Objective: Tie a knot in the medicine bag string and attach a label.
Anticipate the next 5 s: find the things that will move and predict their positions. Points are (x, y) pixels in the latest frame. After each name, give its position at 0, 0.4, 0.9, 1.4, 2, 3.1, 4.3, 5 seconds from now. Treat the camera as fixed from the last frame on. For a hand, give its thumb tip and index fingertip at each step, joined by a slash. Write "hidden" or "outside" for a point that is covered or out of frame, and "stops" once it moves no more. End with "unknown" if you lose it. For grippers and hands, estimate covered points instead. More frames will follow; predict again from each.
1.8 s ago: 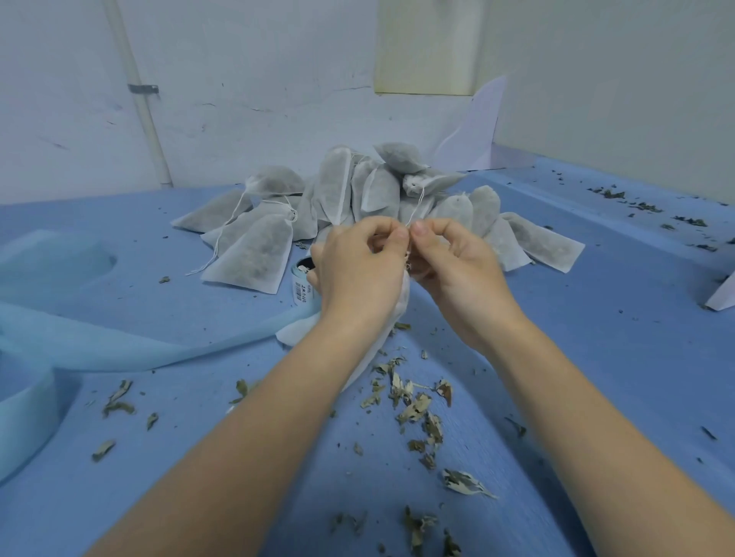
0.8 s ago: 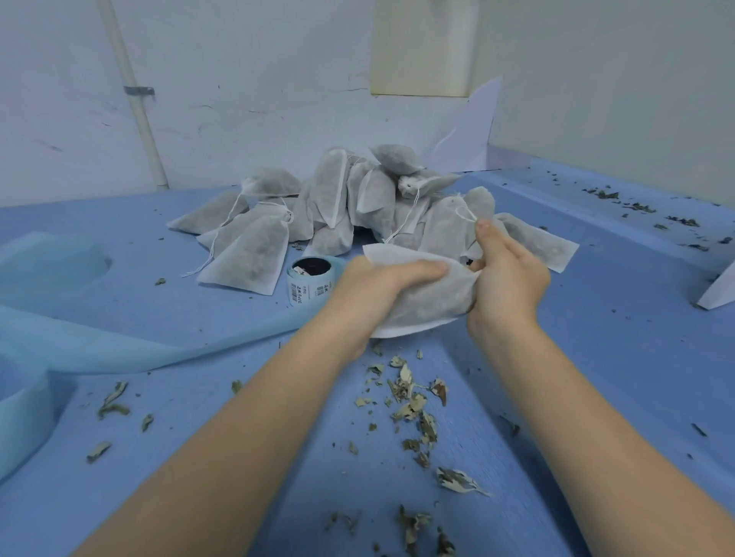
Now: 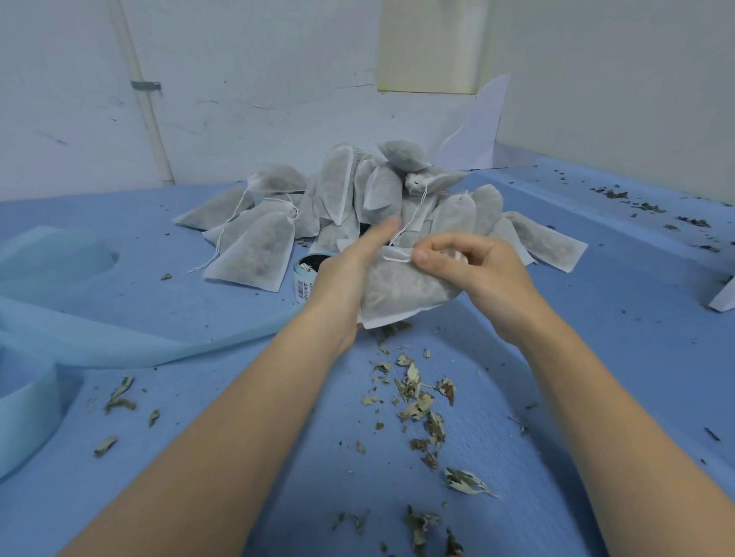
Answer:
white drawstring herb bag: (404, 285) (396, 271) (319, 230) (293, 234) (306, 241) (314, 247) (312, 246) (355, 253)
label roll with blue backing strip: (308, 279) (308, 279) (308, 279) (301, 274) (300, 281) (315, 288) (325, 284) (325, 284)
white barcode label: hidden hidden hidden hidden hidden (334, 291) (316, 302) (372, 245)
left hand: (404, 225)/(400, 255) (398, 255)/(392, 254) (318, 212)/(307, 214) (286, 222)/(280, 217) (293, 223)/(278, 225) (302, 230)/(290, 234) (300, 235)/(294, 233) (370, 245)/(370, 234)
right hand: (416, 255)/(412, 256) (419, 243)/(412, 232) (362, 281)/(366, 249) (303, 294)/(317, 242) (278, 300)/(313, 264) (328, 289)/(347, 263) (307, 308)/(328, 313) (359, 235)/(382, 237)

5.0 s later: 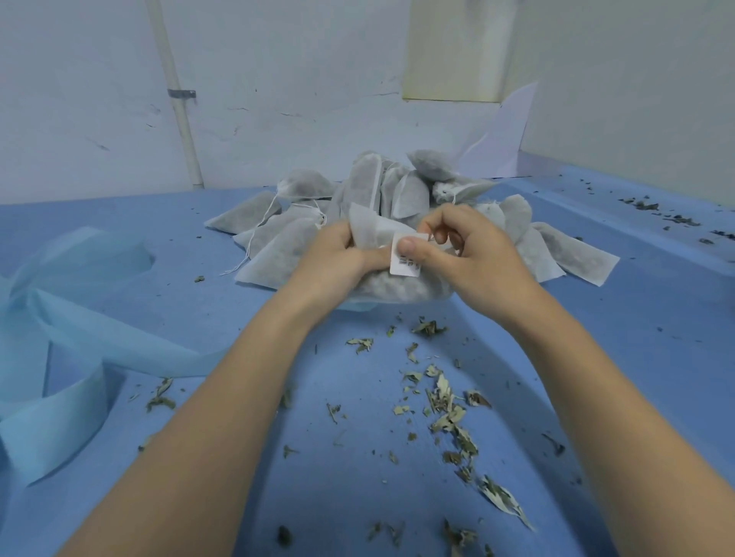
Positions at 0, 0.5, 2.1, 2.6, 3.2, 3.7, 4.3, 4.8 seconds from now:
white drawstring herb bag: (410, 198) (410, 198) (410, 198) (410, 198) (399, 212) (380, 248) (393, 269) (371, 294)
left hand: (403, 254)/(402, 244) (418, 261)/(407, 245) unknown
right hand: (393, 244)/(417, 247) (397, 251)/(417, 242) (255, 161)/(245, 193) (381, 220)/(382, 224) (373, 257)/(386, 236) (404, 246)/(404, 224) (467, 224)/(478, 286) (435, 232)/(416, 265)

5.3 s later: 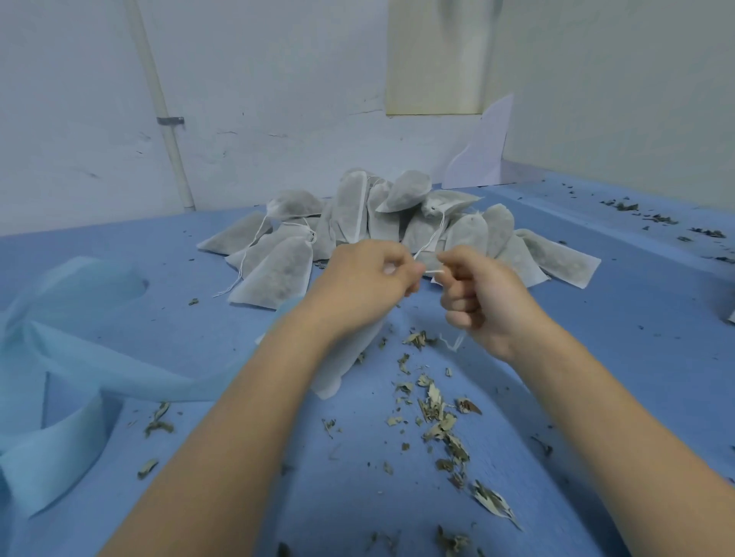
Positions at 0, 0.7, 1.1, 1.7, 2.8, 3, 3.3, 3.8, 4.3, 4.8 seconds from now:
white drawstring herb bag: (350, 342) (364, 352) (368, 355) (367, 358) (364, 358) (364, 359) (369, 362) (373, 362) (374, 356) (422, 372)
left hand: (424, 259)/(421, 287) (401, 264)/(403, 265) (412, 260)/(416, 277) (389, 261)/(405, 270) (408, 275)/(400, 296) (408, 281)/(413, 298) (403, 273)/(420, 258) (413, 259)/(408, 259) (418, 249)/(425, 263) (362, 230)/(372, 237)
right hand: (436, 259)/(450, 286) (419, 279)/(406, 249) (410, 280)/(387, 253) (401, 271)/(406, 283) (415, 287)/(411, 289) (418, 289)/(413, 291) (425, 282)/(416, 283) (418, 271)/(410, 277) (422, 250)/(414, 260) (406, 252)/(410, 261)

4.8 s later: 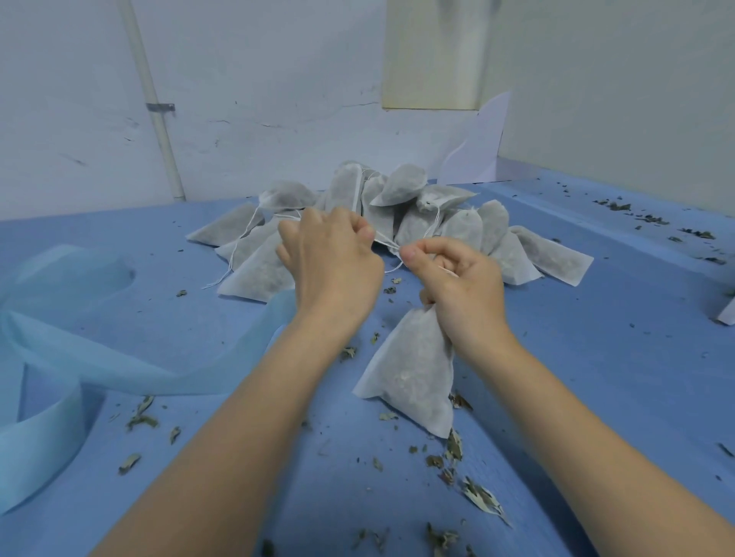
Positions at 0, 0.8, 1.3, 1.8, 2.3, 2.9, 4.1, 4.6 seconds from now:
white drawstring herb bag: (413, 368) (441, 286) (406, 273) (317, 235) (313, 238) (336, 255) (341, 236) (361, 246)
label roll with blue backing strip: hidden (333, 288) (333, 288) (333, 288) (337, 293) (349, 303) stops
white barcode label: hidden hidden hidden hidden hidden (362, 303) (342, 273) (379, 249)
left hand: (355, 222)/(365, 229) (434, 270)/(430, 274) (420, 242)/(390, 250) (307, 219)/(298, 221) (302, 221)/(295, 225) (327, 233)/(319, 239) (343, 231)/(332, 232) (361, 240)/(365, 236)
right hand: (400, 245)/(403, 255) (492, 228)/(493, 238) (424, 257)/(425, 261) (367, 305)/(373, 270) (329, 305)/(336, 266) (355, 310)/(361, 289) (341, 277)/(353, 270) (373, 250)/(388, 229)

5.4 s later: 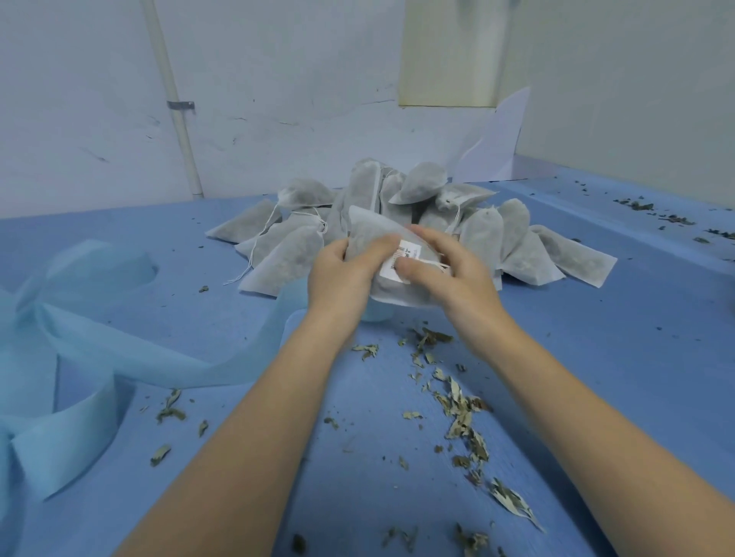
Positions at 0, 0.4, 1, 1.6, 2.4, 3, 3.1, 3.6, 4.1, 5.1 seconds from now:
white drawstring herb bag: (393, 258) (377, 252) hidden hidden hidden hidden hidden hidden hidden hidden
white drawstring herb bag: (283, 263) (283, 263) (283, 263) (267, 250) (392, 253) (391, 279) (390, 282) (391, 291) (368, 352) (372, 347)
white barcode label: (401, 260) (382, 246) hidden hidden hidden hidden hidden hidden hidden hidden
left hand: (401, 242)/(392, 250) (366, 227)/(361, 246) (325, 249)/(329, 234) (303, 249)/(299, 235) (402, 260)/(379, 223) (418, 276)/(399, 262) (413, 277)/(397, 268) (451, 271)/(444, 280) (415, 245)/(425, 254) (405, 242)/(410, 262)
right hand: (391, 256)/(398, 225) (393, 245)/(422, 240) (303, 209)/(301, 233) (307, 230)/(309, 234) (408, 255)/(386, 223) (422, 242)/(405, 257) (415, 245)/(405, 264) (438, 223)/(438, 239) (447, 250)/(455, 259) (415, 268)/(386, 227)

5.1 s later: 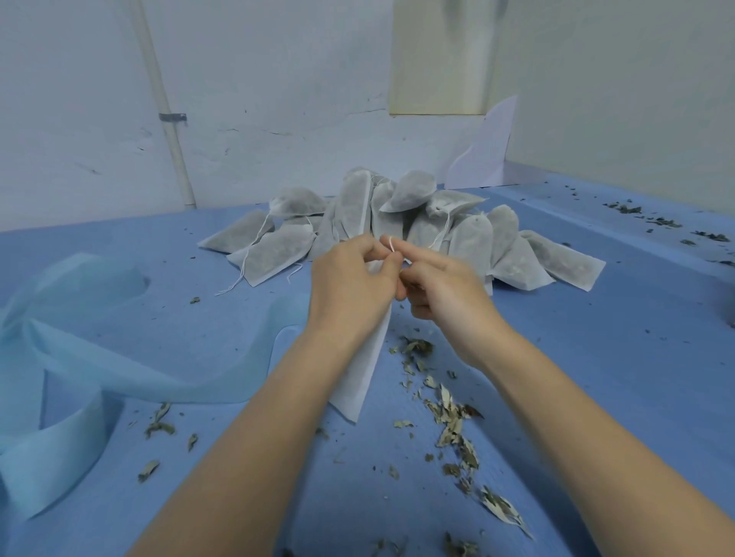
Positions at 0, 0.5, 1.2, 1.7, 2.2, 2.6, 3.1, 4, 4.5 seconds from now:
white drawstring herb bag: (362, 356) (355, 357) (360, 363) (366, 375) (371, 377) (372, 371) (370, 361) (413, 363) (447, 300)
left hand: (394, 250)/(398, 270) (368, 245)/(384, 260) (390, 249)/(392, 260) (383, 258)/(388, 275) (389, 259)/(401, 250) (385, 267)/(380, 274) (395, 248)/(405, 266) (353, 243)/(362, 244) (446, 279)/(443, 280)
right hand: (404, 276)/(374, 236) (389, 261)/(396, 267) (400, 266)/(392, 271) (400, 274)/(401, 280) (400, 269)/(403, 271) (401, 269)/(394, 278) (401, 245)/(394, 260) (388, 251)/(392, 253) (485, 236)/(491, 244)

